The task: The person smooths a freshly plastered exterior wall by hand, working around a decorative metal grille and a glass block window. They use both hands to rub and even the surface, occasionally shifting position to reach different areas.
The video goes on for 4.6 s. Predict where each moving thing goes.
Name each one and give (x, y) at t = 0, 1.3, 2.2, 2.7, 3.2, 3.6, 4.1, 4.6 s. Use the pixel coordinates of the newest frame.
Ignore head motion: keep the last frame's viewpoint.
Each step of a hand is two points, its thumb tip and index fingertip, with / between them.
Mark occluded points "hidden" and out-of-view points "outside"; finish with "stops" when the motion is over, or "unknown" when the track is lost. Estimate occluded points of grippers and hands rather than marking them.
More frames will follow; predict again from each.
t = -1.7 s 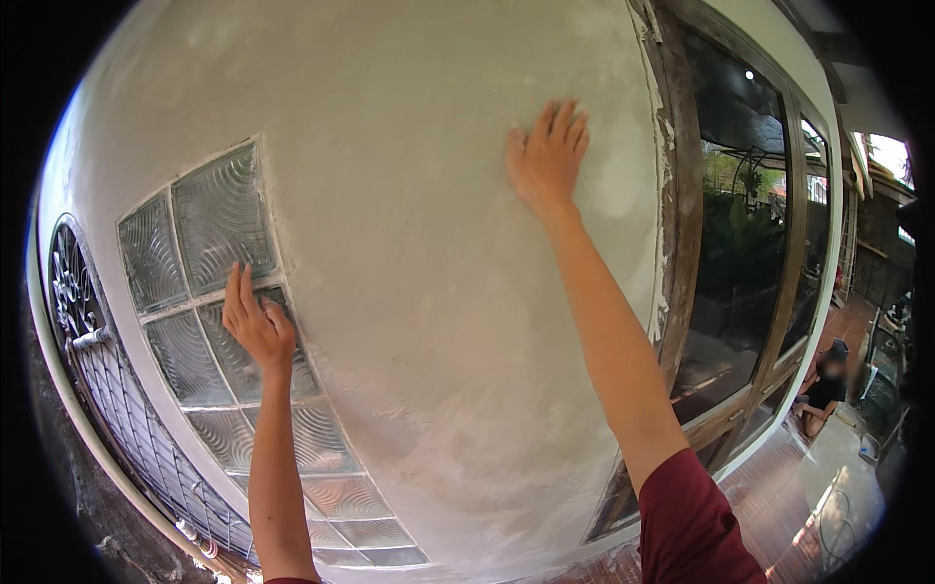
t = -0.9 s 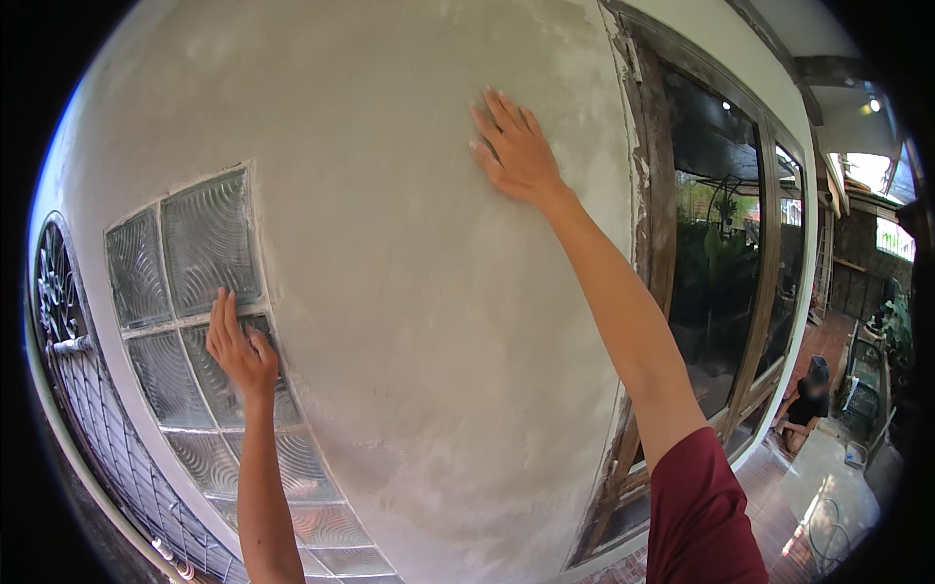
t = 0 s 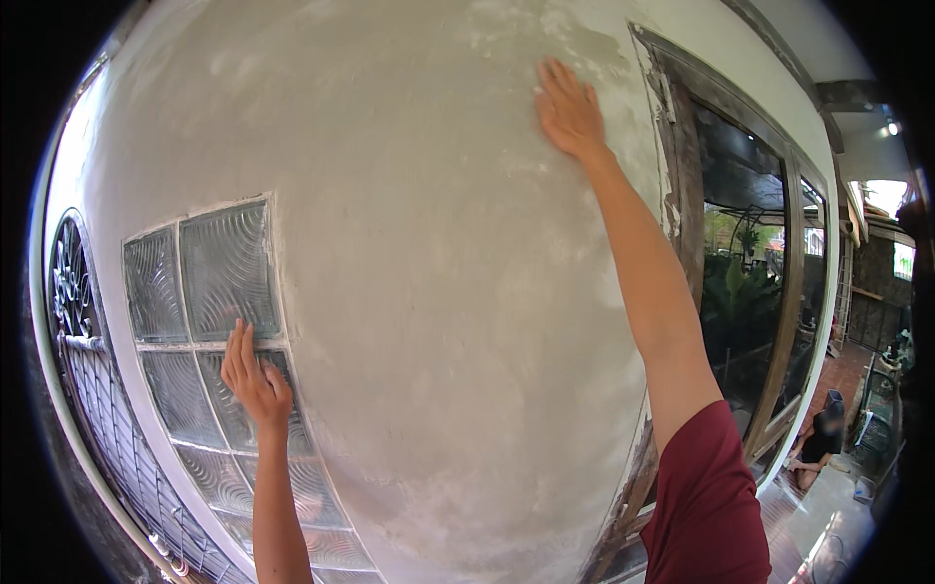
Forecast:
left hand: (263, 364)/(246, 326) (283, 380)/(257, 345) (288, 399)/(263, 367) (287, 400)/(268, 368) (293, 405)/(277, 371) outside outside outside
right hand: (536, 94)/(544, 63) (617, 256)/(641, 221) (637, 361)/(639, 329) unknown

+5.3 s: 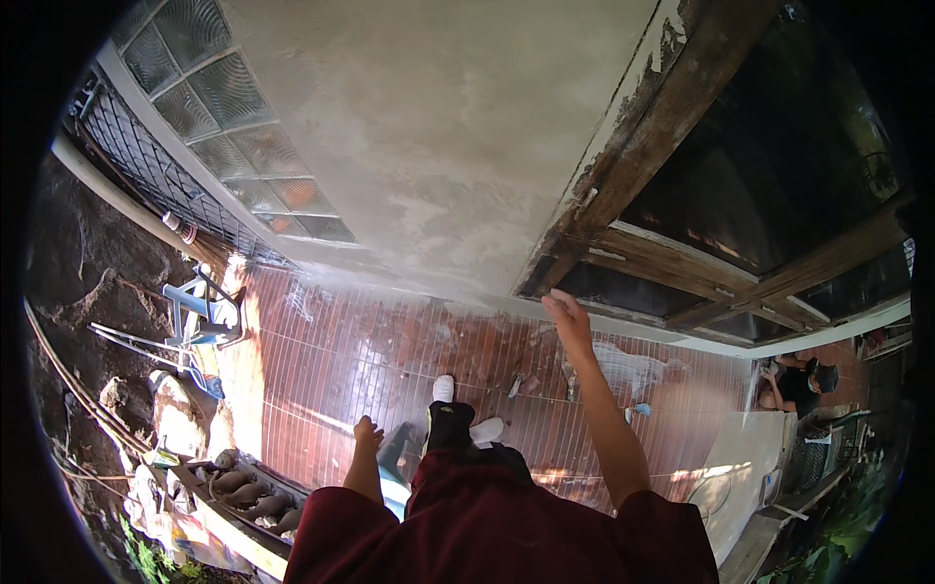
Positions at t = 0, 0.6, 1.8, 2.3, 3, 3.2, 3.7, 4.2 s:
left hand: (367, 417)/(368, 420) (408, 411)/(414, 411) (388, 417)/(399, 415) (393, 427)/(405, 425) (450, 376)/(461, 372) (485, 366)/(489, 364) (472, 344)/(470, 341) (468, 329)/(470, 324)
right hand: (552, 302)/(554, 290) (543, 187)/(513, 162) (355, 52)/(340, 17) (372, 117)/(339, 105) (383, 221)/(363, 210) (408, 262)/(392, 258) (356, 199)/(338, 187) (365, 189)/(353, 176)

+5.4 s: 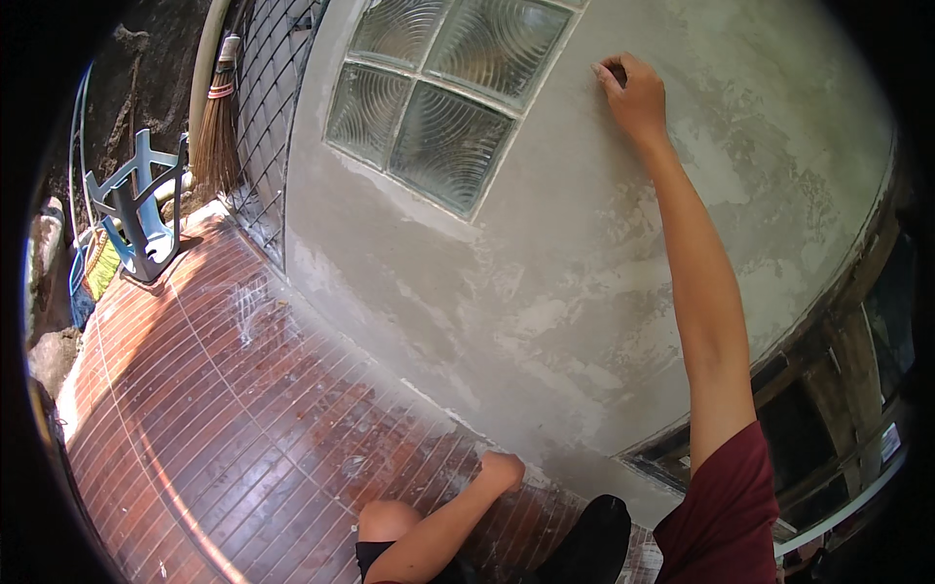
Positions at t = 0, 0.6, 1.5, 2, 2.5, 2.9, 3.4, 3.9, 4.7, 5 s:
left hand: (506, 484)/(507, 477) (507, 485)/(509, 478) (505, 486)/(505, 478) (503, 487)/(504, 480) (501, 489)/(500, 481) (505, 496)/(506, 486) (536, 513)/(534, 501) (534, 519)/(534, 501) (280, 479)/(264, 463) (283, 480)/(266, 463)
right hand: (595, 74)/(600, 70) (593, 84)/(598, 74) (600, 77)/(611, 71) (612, 69)/(622, 69) (625, 107)/(625, 119) (599, 120)/(607, 84) (430, 303)/(414, 270) (427, 344)/(409, 329) (382, 335)/(366, 321) (347, 247)/(335, 228)

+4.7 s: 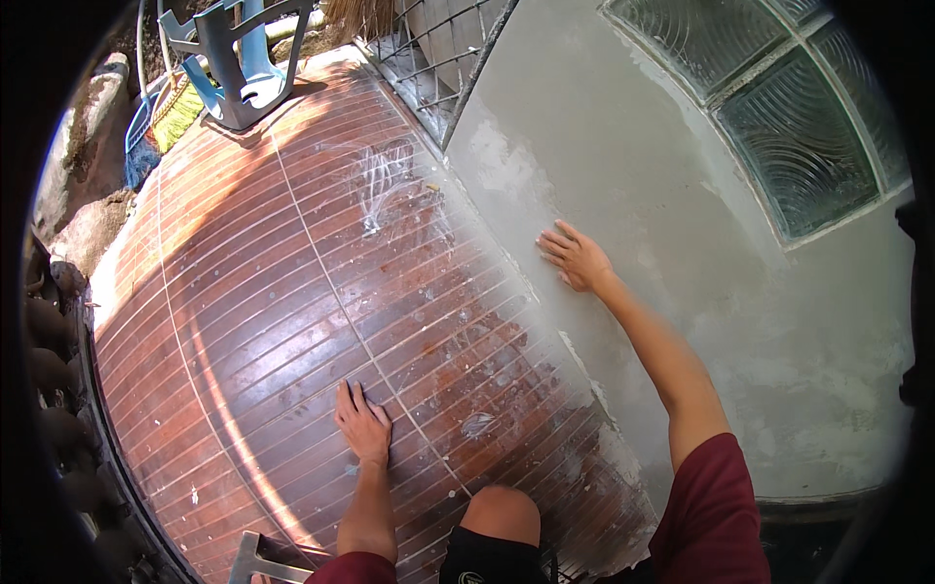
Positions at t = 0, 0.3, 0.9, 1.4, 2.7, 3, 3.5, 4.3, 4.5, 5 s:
left hand: (370, 407)/(354, 386) (374, 410)/(358, 387) (371, 408)/(356, 386) (363, 405)/(351, 384) (524, 408)/(527, 401) (632, 498)/(635, 497) (674, 541)/(675, 528) (614, 567)/(616, 556) (602, 583)/(602, 574) (604, 575)/(601, 562)
right hand: (558, 273)/(542, 248) (557, 153)/(546, 122) (558, 129)/(548, 97) (456, 360)/(442, 346) (637, 509)/(634, 501) (668, 522)/(663, 516) (773, 537)/(774, 530) (698, 571)/(697, 566) (723, 582)/(721, 576) outside

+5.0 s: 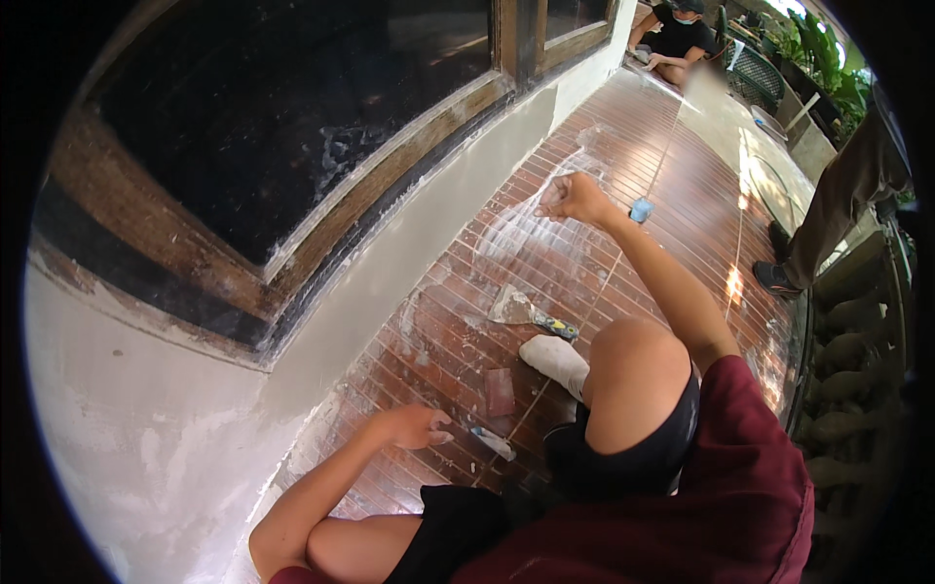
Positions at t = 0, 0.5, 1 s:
left hand: (450, 440)/(447, 422) (361, 434)/(353, 432) (364, 450)/(352, 450)
right hand: (540, 209)/(543, 206) (542, 162)/(538, 162) (544, 111)/(544, 121)

